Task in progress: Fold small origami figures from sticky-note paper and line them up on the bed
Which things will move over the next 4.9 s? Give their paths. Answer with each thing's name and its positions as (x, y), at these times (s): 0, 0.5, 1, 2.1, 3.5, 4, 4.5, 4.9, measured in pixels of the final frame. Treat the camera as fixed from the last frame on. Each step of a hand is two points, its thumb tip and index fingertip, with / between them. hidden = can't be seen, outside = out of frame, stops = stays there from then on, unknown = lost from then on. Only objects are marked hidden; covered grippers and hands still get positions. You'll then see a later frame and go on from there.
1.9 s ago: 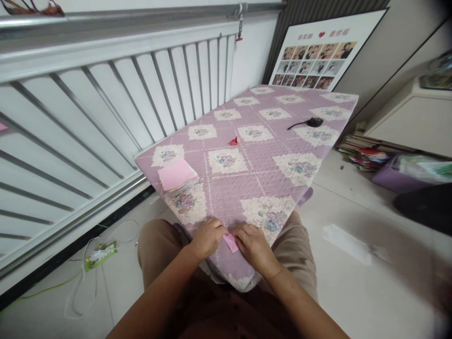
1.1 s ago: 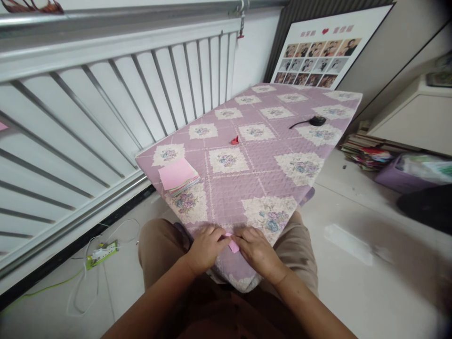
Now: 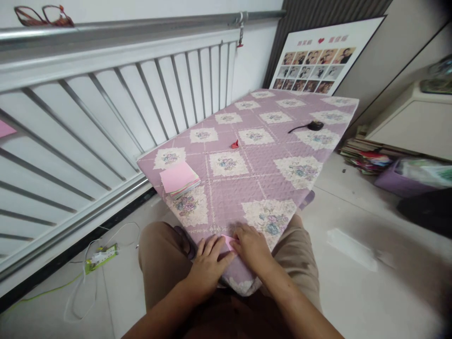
pink folded origami paper: (230, 243) (231, 245) (237, 253) (232, 259) (241, 266) (240, 262) (238, 251) (237, 246)
left hand: (221, 266)/(233, 254) (229, 245)/(230, 248) (230, 247)/(228, 254) (226, 252)/(225, 253) (239, 274)/(231, 266) (237, 270)/(234, 267) (237, 253)/(229, 254) (236, 250)/(232, 232)
right hand: (234, 239)/(236, 241) (231, 242)/(240, 247) (239, 244)/(238, 250) (241, 263)/(229, 264) (247, 265)/(238, 269) (247, 257)/(240, 263) (241, 248)/(247, 256) (241, 247)/(246, 252)

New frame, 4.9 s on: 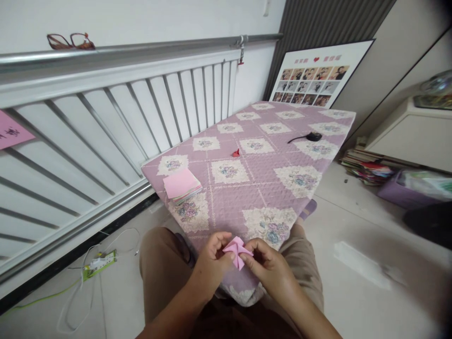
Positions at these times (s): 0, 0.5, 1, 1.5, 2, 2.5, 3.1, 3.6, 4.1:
left hand: (236, 255)/(232, 237) (237, 257)/(235, 260) (237, 263)/(237, 261) (235, 264)/(238, 267) (226, 265)/(230, 262) (233, 252)/(230, 248) (230, 250)/(232, 247) stops
right hand: (241, 253)/(246, 257) (241, 249)/(246, 258) (240, 243)/(243, 254) (241, 240)/(243, 251) (236, 243)/(239, 252) (238, 241)/(239, 243) (240, 250)/(238, 243) (240, 250)/(239, 244) (242, 252)/(242, 253)

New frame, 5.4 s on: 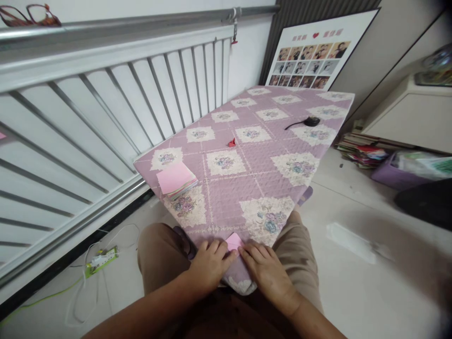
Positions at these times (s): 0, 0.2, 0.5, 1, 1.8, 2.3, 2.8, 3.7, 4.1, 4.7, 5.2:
left hand: (229, 264)/(236, 252) (229, 265)/(236, 252) (227, 245)/(228, 240) (229, 245)/(229, 241) (231, 247)/(229, 249) (229, 257)/(229, 258) (228, 250)/(223, 255) (232, 253)/(235, 251) (229, 259)/(233, 253) (222, 261)/(228, 255) (227, 253)/(227, 251)
right hand: (247, 260)/(238, 250) (243, 255)/(239, 249) (240, 247)/(242, 245) (241, 247)/(240, 236) (239, 247)/(236, 249) (241, 254)/(241, 256) (240, 248)/(244, 254) (242, 243)/(243, 248) (242, 265)/(232, 253) (239, 256)/(239, 253) (234, 252)/(233, 248)

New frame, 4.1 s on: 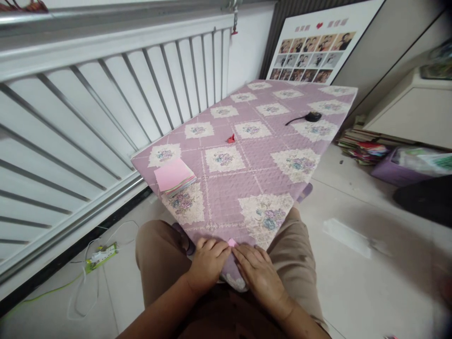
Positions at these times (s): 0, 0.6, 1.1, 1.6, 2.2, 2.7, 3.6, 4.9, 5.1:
pink folded origami paper: (232, 243) (230, 246) (229, 245) (227, 239) (229, 237) (229, 248) (230, 245) (231, 251) (233, 253)
left hand: (227, 255)/(231, 249) (221, 258)/(226, 251) (226, 249)/(225, 247) (224, 239)/(229, 239) (229, 251)/(236, 248) (221, 254)/(226, 257) (234, 252)/(233, 254) (229, 256)/(231, 259) (226, 248)/(229, 244)
right hand: (240, 261)/(230, 249) (237, 252)/(237, 249) (232, 249)/(231, 244) (233, 237)/(232, 240) (238, 239)/(234, 243) (234, 254)/(232, 259) (234, 243)/(239, 242) (231, 242)/(232, 244) (232, 242)/(232, 247)

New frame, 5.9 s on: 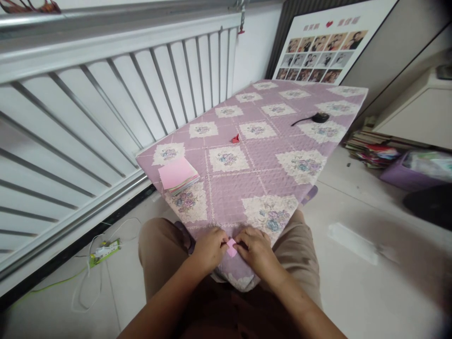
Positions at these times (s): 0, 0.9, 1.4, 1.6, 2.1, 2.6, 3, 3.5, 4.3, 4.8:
left hand: (225, 244)/(226, 244) (226, 247)/(227, 248) (225, 259)/(229, 254) (227, 268)/(233, 252) (223, 259)/(230, 250) (226, 249)/(226, 245) (227, 248)/(227, 251) (229, 253)/(229, 256) (227, 249)/(226, 254) (228, 247)/(223, 253)
right hand: (237, 243)/(236, 243) (236, 246)/(236, 249) (243, 258)/(232, 251) (245, 261)/(233, 252) (235, 246)/(234, 244) (237, 248)/(232, 237) (234, 248)/(234, 252) (236, 252)/(234, 252) (236, 245)/(239, 250) (236, 243)/(241, 252)

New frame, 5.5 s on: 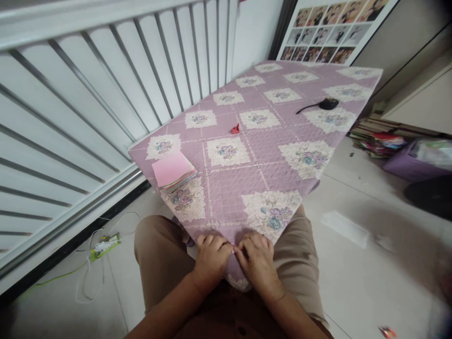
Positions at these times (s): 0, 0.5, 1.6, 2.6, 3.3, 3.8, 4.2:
pink folded origami paper: (233, 250) (232, 248) (230, 255) (230, 245) (229, 235) (233, 237) (228, 238)
left hand: (231, 248)/(231, 248) (230, 265)/(232, 247) (223, 258)/(228, 259) (224, 242)/(227, 246) (216, 235)/(219, 235) (221, 242)/(228, 236) (223, 241)/(227, 240)
right hand: (238, 244)/(240, 250) (240, 261)/(235, 248) (238, 259)/(235, 255) (234, 245)/(235, 253) (242, 236)/(241, 239) (250, 236)/(240, 231) (236, 239)/(231, 238)

